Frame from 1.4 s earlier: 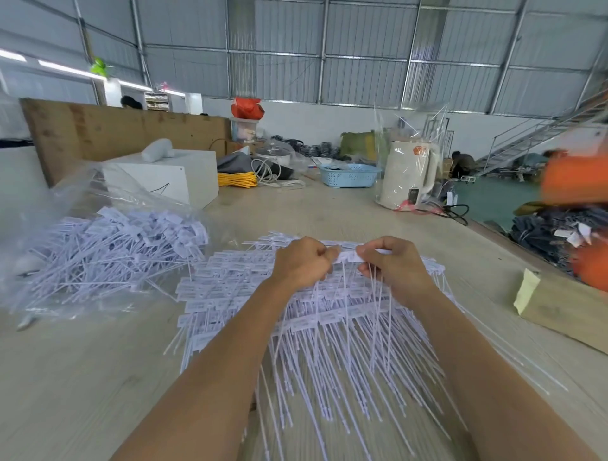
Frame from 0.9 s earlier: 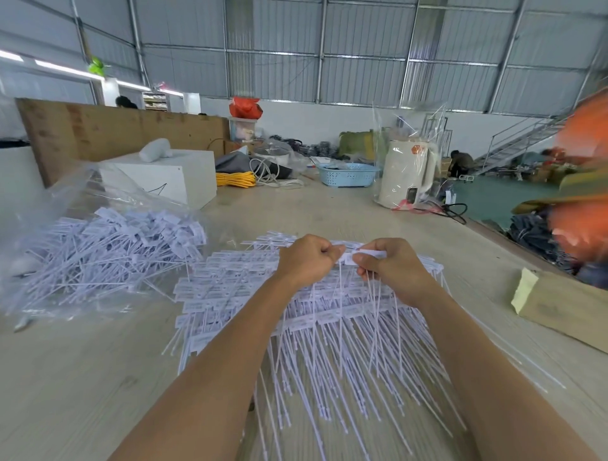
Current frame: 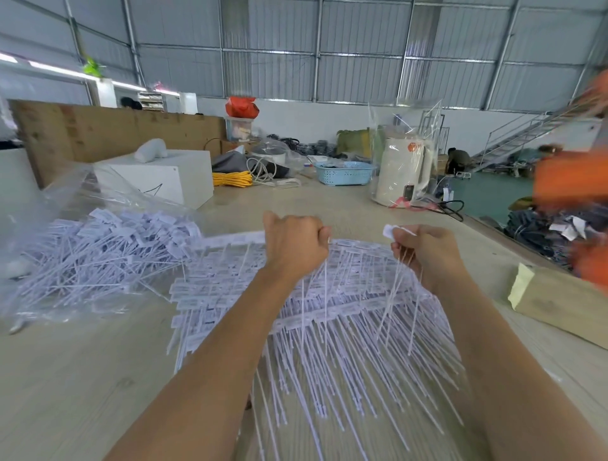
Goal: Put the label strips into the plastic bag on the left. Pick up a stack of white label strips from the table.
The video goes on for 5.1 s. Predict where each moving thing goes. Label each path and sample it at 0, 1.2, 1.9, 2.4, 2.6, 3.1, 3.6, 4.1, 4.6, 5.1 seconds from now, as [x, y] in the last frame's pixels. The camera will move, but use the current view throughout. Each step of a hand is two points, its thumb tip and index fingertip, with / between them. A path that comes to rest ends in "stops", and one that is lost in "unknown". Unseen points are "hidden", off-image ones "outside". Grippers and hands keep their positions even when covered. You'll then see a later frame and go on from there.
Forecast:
white label strips: [391, 245] [350, 262] [351, 261] [416, 229] [389, 231] [392, 230] [207, 219] [137, 242] hidden hidden
left hand: [328, 219]/[317, 239] [330, 244]/[319, 264] [330, 245]/[313, 261] [318, 245]/[307, 262] [328, 231]/[324, 250] [394, 259]/[389, 266] [194, 234]/[197, 231] [123, 252]/[129, 249] [139, 252]/[140, 243] [293, 258]/[297, 258]
right hand: [391, 231]/[392, 233] [352, 252]/[354, 253] [354, 258]/[354, 253] [415, 221]/[418, 217] [382, 219]/[382, 214] [395, 211]/[393, 210] [216, 221]/[207, 219] [175, 259]/[177, 247] [187, 268]/[195, 272] [323, 257]/[320, 260]

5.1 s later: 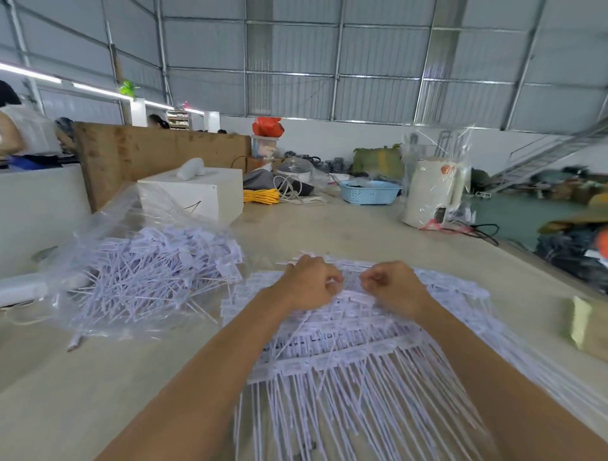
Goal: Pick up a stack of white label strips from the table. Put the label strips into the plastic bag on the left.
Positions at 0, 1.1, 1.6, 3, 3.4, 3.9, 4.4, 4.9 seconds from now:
white label strips: [350, 291] [375, 283] [366, 273] [341, 270] [326, 269] [277, 267] [287, 285] [331, 282]
left hand: [338, 282]/[341, 281] [369, 266]/[360, 278] [324, 262]/[319, 257] [341, 258]/[332, 277] [309, 284]/[306, 280] [161, 226]/[175, 225] [139, 262]/[133, 256] [339, 266]/[319, 286]
right hand: [367, 282]/[364, 285] [378, 277]/[380, 282] [414, 274]/[411, 272] [344, 266]/[343, 269] [321, 268]/[330, 266] [266, 266]/[270, 261] [272, 287]/[270, 272] [314, 292]/[330, 271]

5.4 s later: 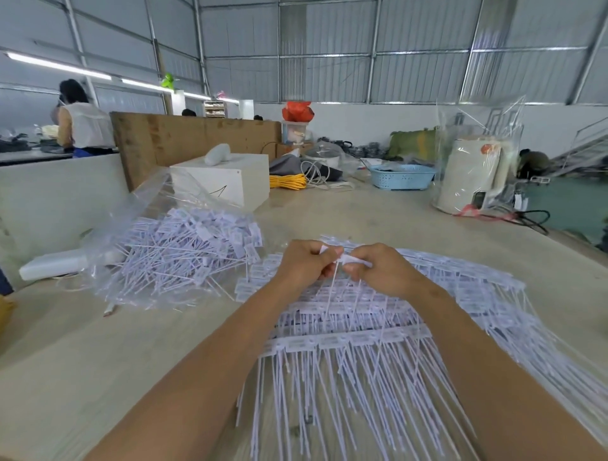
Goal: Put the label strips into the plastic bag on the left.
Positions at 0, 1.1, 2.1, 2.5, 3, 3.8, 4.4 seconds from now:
white label strips: [344, 262] [357, 252] [353, 255] [336, 265] [352, 255] [354, 261] [418, 160]
left hand: [340, 247]/[339, 262] [333, 262]/[328, 252] [162, 233]/[165, 234] [195, 221]/[180, 203] [350, 244]/[346, 257] [355, 252]/[353, 259] [340, 249]/[313, 250]
right hand: [344, 265]/[352, 275] [353, 250]/[362, 259] [337, 254]/[339, 262] [321, 265]/[328, 256] [347, 262]/[355, 256] [359, 250]/[362, 257] [408, 124]/[405, 132]

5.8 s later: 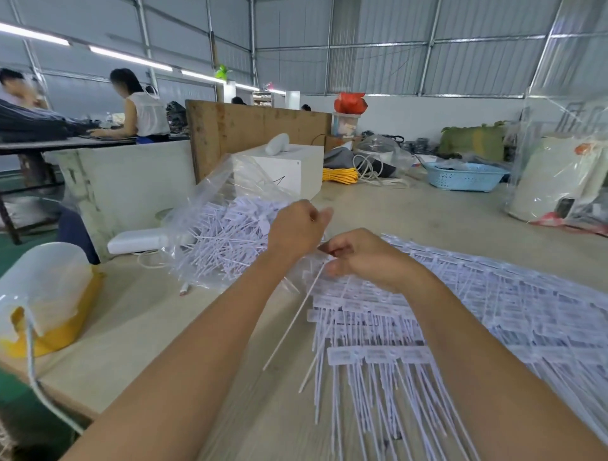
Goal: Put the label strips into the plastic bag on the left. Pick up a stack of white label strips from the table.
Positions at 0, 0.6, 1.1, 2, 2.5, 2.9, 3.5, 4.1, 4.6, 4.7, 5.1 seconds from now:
white label strips: [325, 262] [415, 268] [410, 276] [418, 255] [415, 255] [298, 249] hidden hidden hidden hidden hidden
left hand: [327, 205]/[314, 222] [430, 249]/[415, 268] [400, 266]/[391, 266] [423, 253]/[430, 262] [408, 268]/[405, 271] [282, 250]/[286, 262] [267, 232]/[265, 229] [444, 273]/[432, 273] [489, 363]/[492, 341] [505, 371]/[491, 346] [424, 252]/[424, 249]
right hand: [326, 270]/[318, 260] [419, 268]/[412, 279] [415, 276]/[410, 288] [419, 239]/[406, 232] [411, 236]/[412, 231] [320, 252]/[324, 234] [308, 257]/[306, 249] [483, 271]/[480, 264] [560, 314]/[546, 308] [570, 317]/[544, 308] [563, 310]/[533, 303]

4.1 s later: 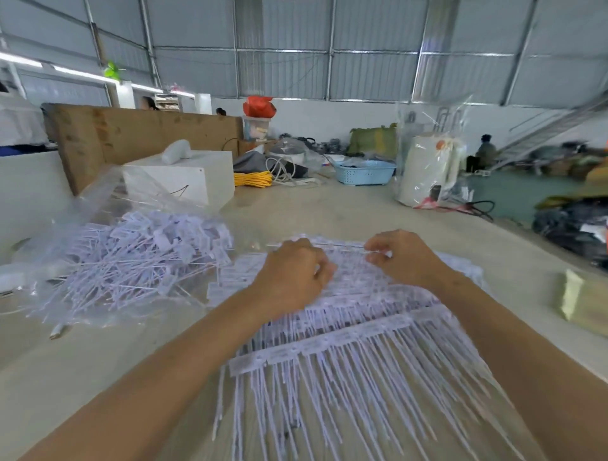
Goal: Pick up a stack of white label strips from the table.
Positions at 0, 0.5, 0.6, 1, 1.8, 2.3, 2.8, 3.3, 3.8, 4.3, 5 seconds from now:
white label strips: [350, 247] [350, 247] [350, 247] [361, 252] [361, 251] [360, 216] [328, 281] [320, 284] [314, 290] [315, 293] [323, 288]
left hand: [331, 262]/[325, 264] [373, 334]/[375, 314] [383, 337]/[374, 318] [323, 245]/[325, 242] [328, 234]/[327, 237] [338, 197]/[337, 189] [289, 287]/[287, 281] [398, 268]/[390, 264] [400, 270]/[381, 282] [406, 280]/[397, 273] [408, 281]/[402, 271]
right hand: [366, 255]/[365, 249] [424, 280]/[416, 277] [431, 281]/[414, 278] [426, 277]/[408, 275] [436, 267]/[436, 261] [452, 243]/[453, 226] [406, 287]/[413, 279] [406, 278]/[409, 272] [413, 270]/[405, 265] [407, 271]/[404, 272] [410, 266]/[413, 284]

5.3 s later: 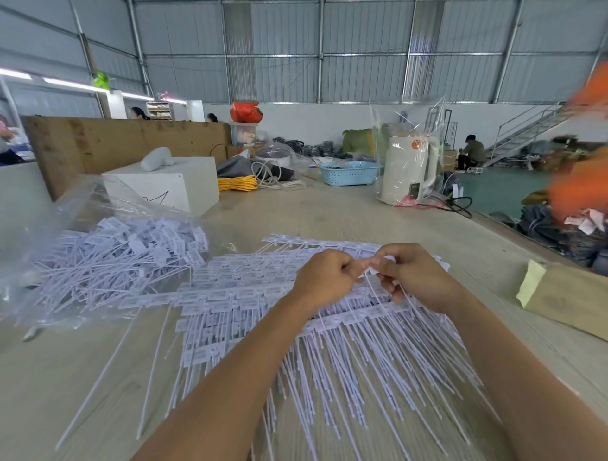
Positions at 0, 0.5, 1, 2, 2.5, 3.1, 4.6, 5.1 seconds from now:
white label strips: [299, 286] [299, 281] [300, 282] [300, 282] [300, 278] [313, 273] [323, 282] [327, 272]
left hand: [367, 257]/[351, 284] [358, 254]/[353, 270] [360, 247]/[360, 273] [348, 260]/[339, 282] [346, 245]/[331, 270] [347, 250]/[338, 270] [333, 262]/[311, 280] [338, 256]/[317, 278]
right hand: [369, 258]/[368, 271] [367, 254]/[362, 262] [418, 232]/[420, 240] [359, 252]/[360, 258] [355, 260]/[353, 265] [357, 252]/[357, 256] [339, 276]/[338, 276] [363, 255]/[360, 252]

